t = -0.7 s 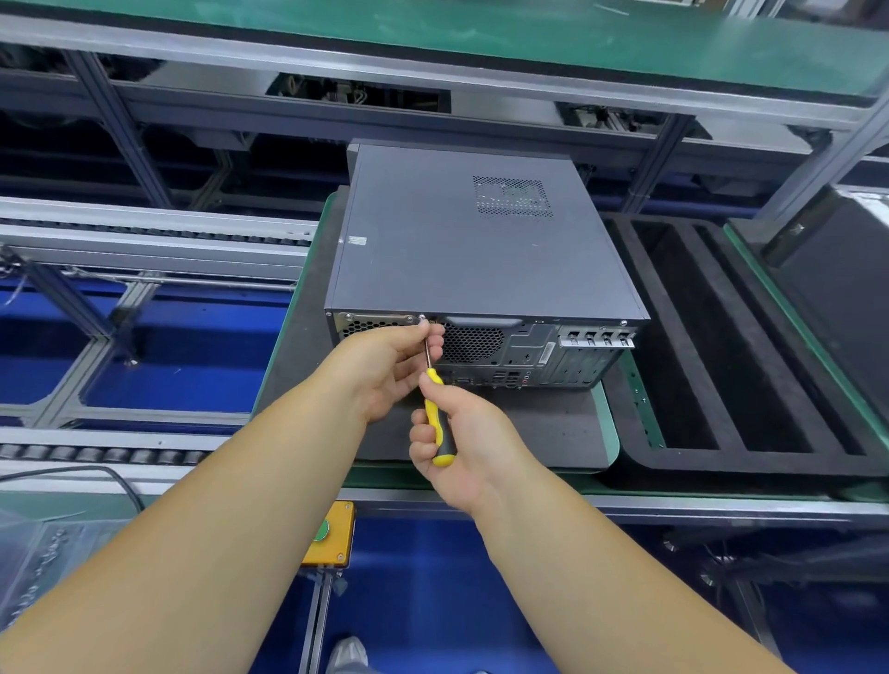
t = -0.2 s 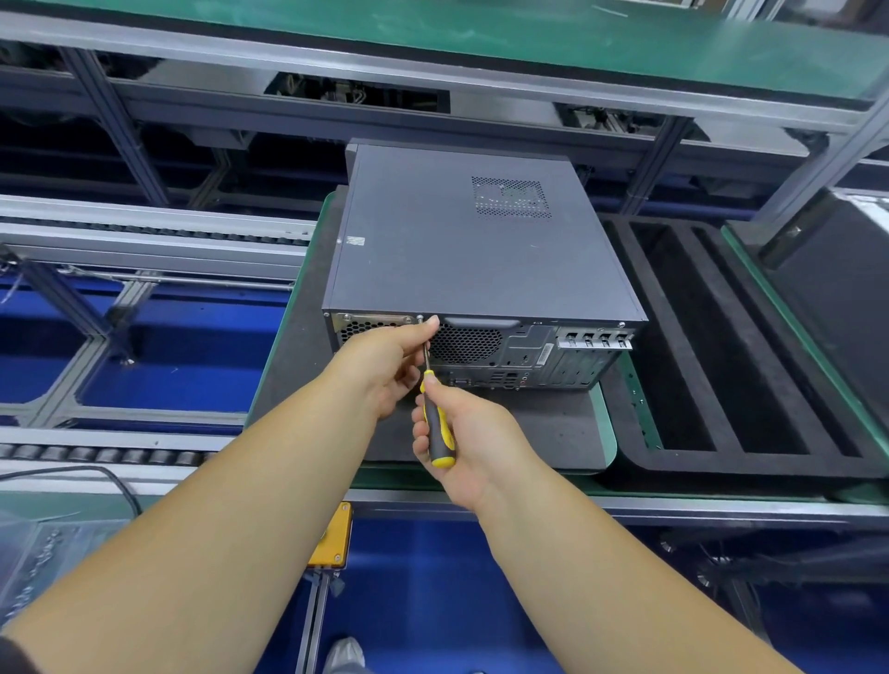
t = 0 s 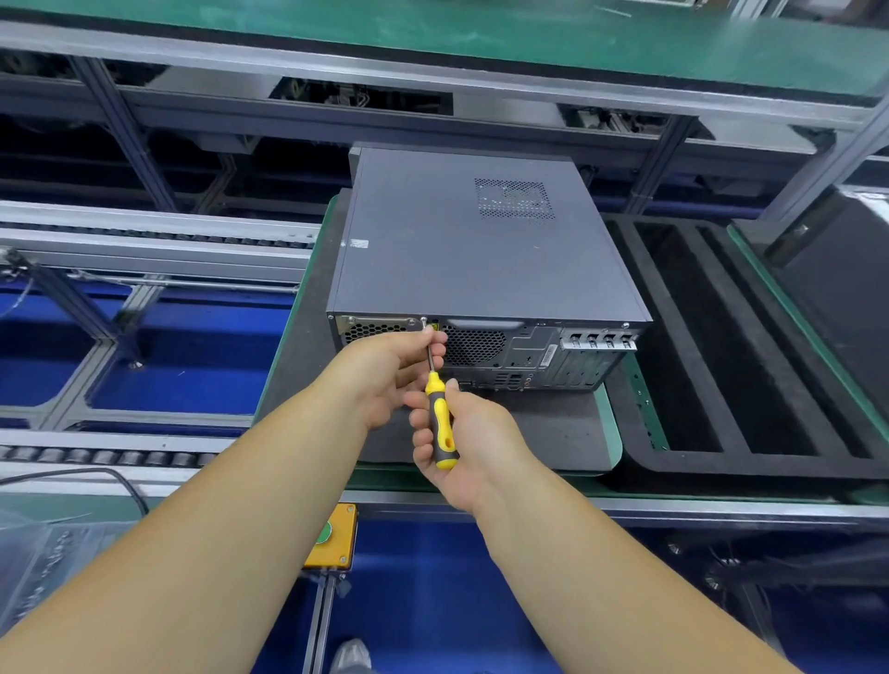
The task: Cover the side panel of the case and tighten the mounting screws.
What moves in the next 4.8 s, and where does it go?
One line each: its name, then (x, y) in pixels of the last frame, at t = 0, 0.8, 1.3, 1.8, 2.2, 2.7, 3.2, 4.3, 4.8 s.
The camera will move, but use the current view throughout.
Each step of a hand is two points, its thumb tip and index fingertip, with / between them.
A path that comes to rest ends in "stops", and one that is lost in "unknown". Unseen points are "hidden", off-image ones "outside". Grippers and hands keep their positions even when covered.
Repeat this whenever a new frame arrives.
yellow and gray screwdriver: (438, 406) (431, 407) (435, 405) (433, 407) (437, 408) (422, 436) (166, 554) hidden outside
left hand: (431, 333)/(445, 343) (435, 328)/(436, 337) (441, 325)/(428, 340) (442, 322)/(423, 338) (436, 324)/(439, 347) (411, 368)/(418, 372) (167, 559)/(172, 561) (209, 636)/(202, 586) (322, 595)/(321, 525)
right hand: (444, 382)/(403, 402) (416, 377)/(406, 403) (429, 373)/(398, 401) (431, 376)/(400, 405) (430, 374)/(404, 406) (417, 412)/(401, 432) (273, 518)/(264, 523) (333, 549)/(318, 551) (439, 510)/(425, 504)

